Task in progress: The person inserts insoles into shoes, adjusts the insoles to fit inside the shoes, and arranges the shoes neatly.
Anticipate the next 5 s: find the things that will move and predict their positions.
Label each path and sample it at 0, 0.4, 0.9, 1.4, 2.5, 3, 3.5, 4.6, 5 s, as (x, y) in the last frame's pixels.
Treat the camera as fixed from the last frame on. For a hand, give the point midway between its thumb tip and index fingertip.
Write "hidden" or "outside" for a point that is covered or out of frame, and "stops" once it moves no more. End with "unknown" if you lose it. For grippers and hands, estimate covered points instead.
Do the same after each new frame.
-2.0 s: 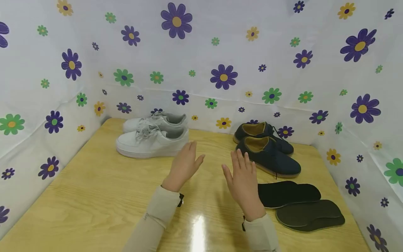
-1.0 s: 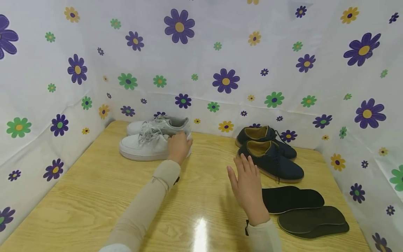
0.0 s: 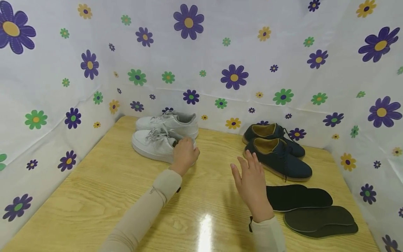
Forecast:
white sneaker: (161, 146) (163, 148) (169, 152) (171, 156) (170, 160) (170, 161) (170, 162) (195, 156) (195, 156)
left hand: (189, 146) (188, 151) (189, 165) (182, 175) (162, 186) (158, 189) (159, 189) (165, 186) (166, 185)
right hand: (227, 160) (227, 161) (226, 162) (226, 162) (227, 163) (226, 163) (227, 163) (230, 164) (247, 164)

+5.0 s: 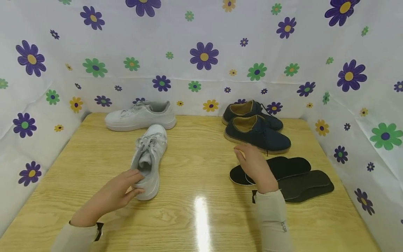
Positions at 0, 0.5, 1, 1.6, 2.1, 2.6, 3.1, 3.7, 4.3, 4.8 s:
black insole with white underside: (241, 175) (241, 175) (241, 175) (234, 173) (239, 168) (248, 147) (248, 140) (202, 146) hidden (179, 155)
left hand: (144, 183) (143, 175) (158, 146) (158, 142) (160, 141) (162, 142) (167, 143) (184, 143) (196, 152) (186, 146)
right hand: (226, 148) (235, 154) (231, 162) (233, 167) (238, 160) (245, 143) (251, 135) (228, 142) (209, 150) (221, 144)

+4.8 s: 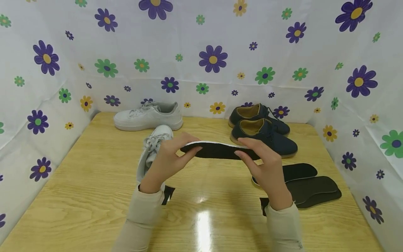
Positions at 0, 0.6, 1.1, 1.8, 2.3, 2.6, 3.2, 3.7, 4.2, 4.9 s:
black insole with white underside: (220, 150) (216, 148) (214, 145) (207, 148) (201, 159) (200, 166) (195, 173) (189, 190) (169, 187) (154, 177)
left hand: (195, 146) (181, 137) (180, 133) (184, 141) (158, 134) (148, 152) (150, 150) (149, 143) (148, 141) (148, 140)
right hand: (229, 146) (240, 149) (236, 149) (200, 152) (193, 159) (193, 162) (187, 169) (179, 179) (161, 177) (149, 166)

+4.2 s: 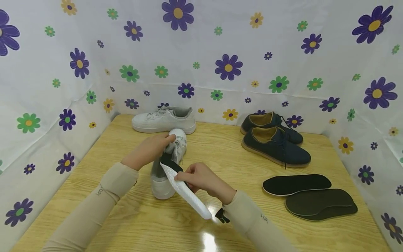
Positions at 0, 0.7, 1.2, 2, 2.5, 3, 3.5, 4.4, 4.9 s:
black insole with white underside: (184, 188) (170, 178) (164, 178) (158, 174) (155, 183) (159, 173) (164, 161) (155, 176) (154, 174)
right hand: (177, 178) (166, 167) (159, 165) (159, 161) (152, 164) (145, 181) (146, 178) (150, 162) (152, 168)

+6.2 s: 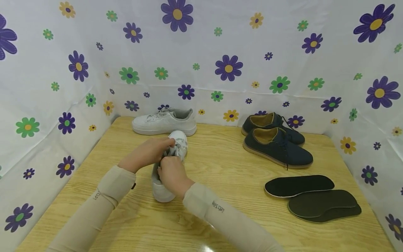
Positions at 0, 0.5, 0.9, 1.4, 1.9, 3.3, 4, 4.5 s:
right hand: (158, 167) (159, 171) (158, 174) (158, 175) (160, 173) (164, 174) (208, 159) (224, 155)

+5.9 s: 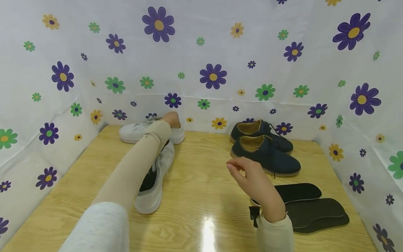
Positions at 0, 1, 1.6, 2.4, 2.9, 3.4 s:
white sneaker: (146, 131) (151, 129) (163, 127) (188, 130) (198, 138) (205, 150)
left hand: (173, 125) (172, 121) (184, 121) (199, 127) (201, 135) (207, 158)

